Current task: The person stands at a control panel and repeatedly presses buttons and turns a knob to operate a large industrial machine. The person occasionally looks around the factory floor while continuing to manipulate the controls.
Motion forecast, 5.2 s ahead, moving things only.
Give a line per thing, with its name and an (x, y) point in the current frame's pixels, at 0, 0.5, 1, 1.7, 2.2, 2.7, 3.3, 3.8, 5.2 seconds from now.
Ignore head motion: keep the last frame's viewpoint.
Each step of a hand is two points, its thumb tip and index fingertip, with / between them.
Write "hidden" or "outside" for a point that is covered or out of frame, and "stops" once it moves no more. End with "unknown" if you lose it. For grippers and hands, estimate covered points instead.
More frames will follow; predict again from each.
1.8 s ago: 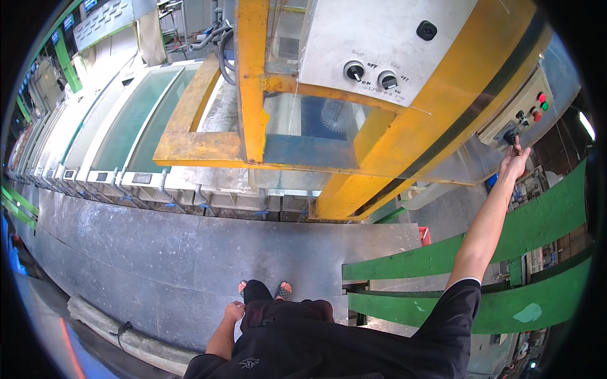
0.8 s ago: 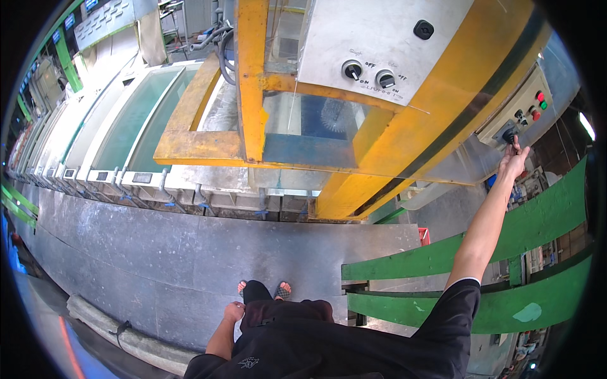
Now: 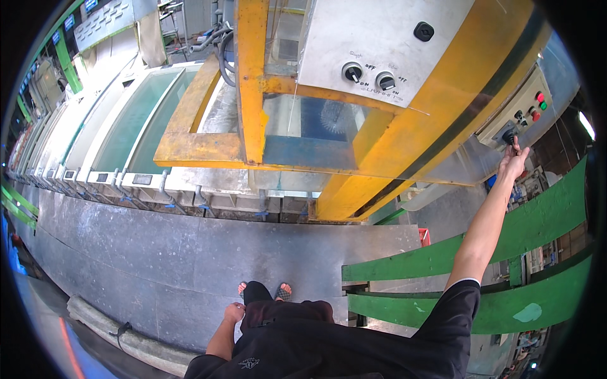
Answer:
black joystick lever: (511, 138) (512, 138) (511, 139) (511, 139) (511, 138) (511, 139) (510, 139) (511, 142) (469, 120)
right hand: (528, 151)/(518, 147) (528, 151)/(518, 147) (527, 151)/(519, 149) (528, 151)/(518, 147) (528, 152)/(517, 148) (527, 151)/(518, 147) (523, 140)/(509, 139) (519, 145)/(512, 143) (466, 122)/(466, 116)

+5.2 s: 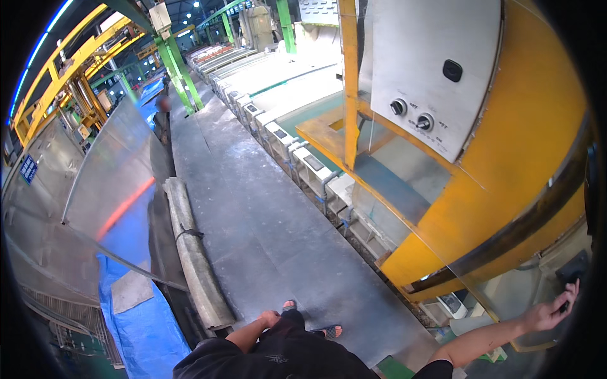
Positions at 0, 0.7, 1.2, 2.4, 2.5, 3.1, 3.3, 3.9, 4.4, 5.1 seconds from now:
black joystick lever: (569, 296) (531, 190) (457, 128) (312, 61) (307, 59) (252, 60) (245, 58) (261, 53) (262, 50) (267, 51)
left hand: (283, 319)/(279, 317) (266, 311)/(264, 310) (256, 305)/(254, 305) (226, 302)/(227, 305) (228, 301)/(228, 304) (218, 252)/(219, 255) (216, 256)/(218, 259) (205, 233)/(206, 236) (203, 233)/(203, 235) (204, 229)/(204, 231)
right hand: (567, 296)/(569, 290) (520, 194)/(519, 192) (440, 118)/(447, 133) (300, 54)/(309, 60) (295, 54)/(305, 60) (244, 56)/(253, 60) (239, 54)/(247, 60) (257, 50)/(262, 52) (259, 53)/(266, 54) (263, 62)/(271, 61)

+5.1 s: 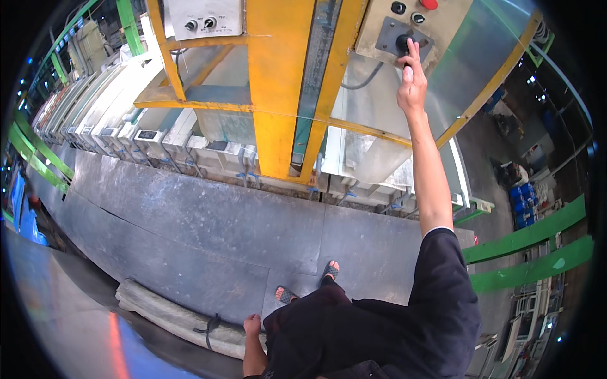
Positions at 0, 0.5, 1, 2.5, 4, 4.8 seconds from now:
black joystick lever: (405, 45) (405, 44) (411, 59) (389, 47) (392, 65) (392, 67)
left hand: (258, 315)/(256, 315) (262, 323)/(261, 324) (257, 313)/(257, 314) (258, 287)/(256, 288) (259, 293)/(258, 294) (263, 294)/(261, 295)
right hand: (410, 64)/(402, 60) (408, 63)/(404, 59) (404, 65)/(407, 59) (392, 45)/(400, 40) (380, 62)/(393, 54) (383, 61)/(395, 54)

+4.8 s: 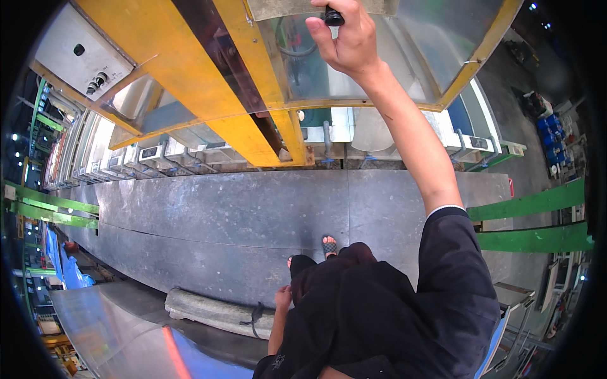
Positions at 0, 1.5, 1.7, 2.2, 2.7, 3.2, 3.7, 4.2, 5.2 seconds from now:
black joystick lever: (334, 16) hidden hidden hidden outside outside outside outside outside
left hand: (289, 287)/(288, 287) (287, 284)/(286, 284) (286, 286)/(285, 286) (280, 288)/(280, 288) (263, 293)/(263, 294) (275, 271)/(275, 272) (291, 273)/(289, 273) (275, 287)/(274, 287) (273, 300)/(273, 299)
right hand: (313, 12)/outside outside outside outside (244, 7)/outside (259, 9)/outside outside outside outside

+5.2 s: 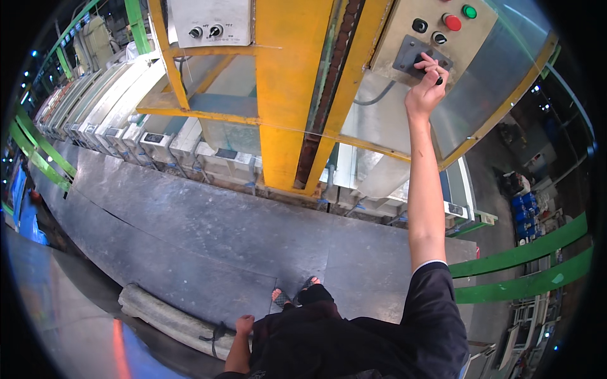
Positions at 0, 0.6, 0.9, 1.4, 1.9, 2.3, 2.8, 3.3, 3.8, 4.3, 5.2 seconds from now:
right hand: (435, 71)/(427, 67) (431, 70)/(427, 66) (431, 73)/(433, 67) (437, 58)/(436, 57) (444, 58)/(441, 58) (441, 75)/(440, 67) (449, 55)/(441, 57) (452, 53)/(442, 57) (449, 52)/(440, 55) (449, 50)/(442, 54) (444, 63)/(439, 63)

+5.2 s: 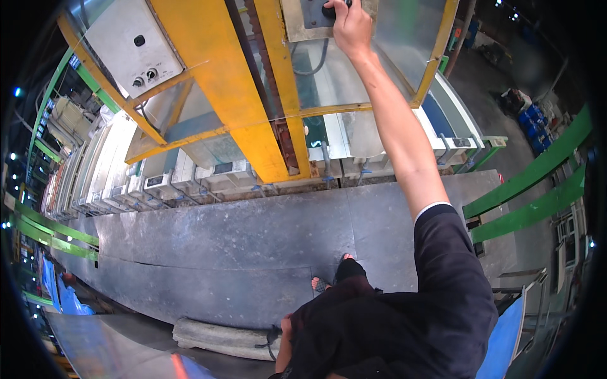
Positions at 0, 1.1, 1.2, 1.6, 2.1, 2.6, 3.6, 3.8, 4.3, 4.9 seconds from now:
black joystick lever: (335, 8) (330, 11) (331, 11) outside (330, 17) hidden hidden hidden (337, 20) hidden
left hand: (295, 315)/(292, 316) (296, 314)/(293, 314) (297, 313)/(295, 313) (298, 298)/(297, 298) (307, 308)/(306, 308) (312, 301)/(311, 302) (316, 301)/(314, 302) (317, 304)/(315, 305) (313, 311)/(313, 313) (314, 308)/(311, 309)
right hand: (341, 0)/(339, 3) outside outside outside (320, 22)/(332, 12) (337, 4)/(343, 1) outside outside (333, 20)/(339, 8) (331, 14)/(337, 7)

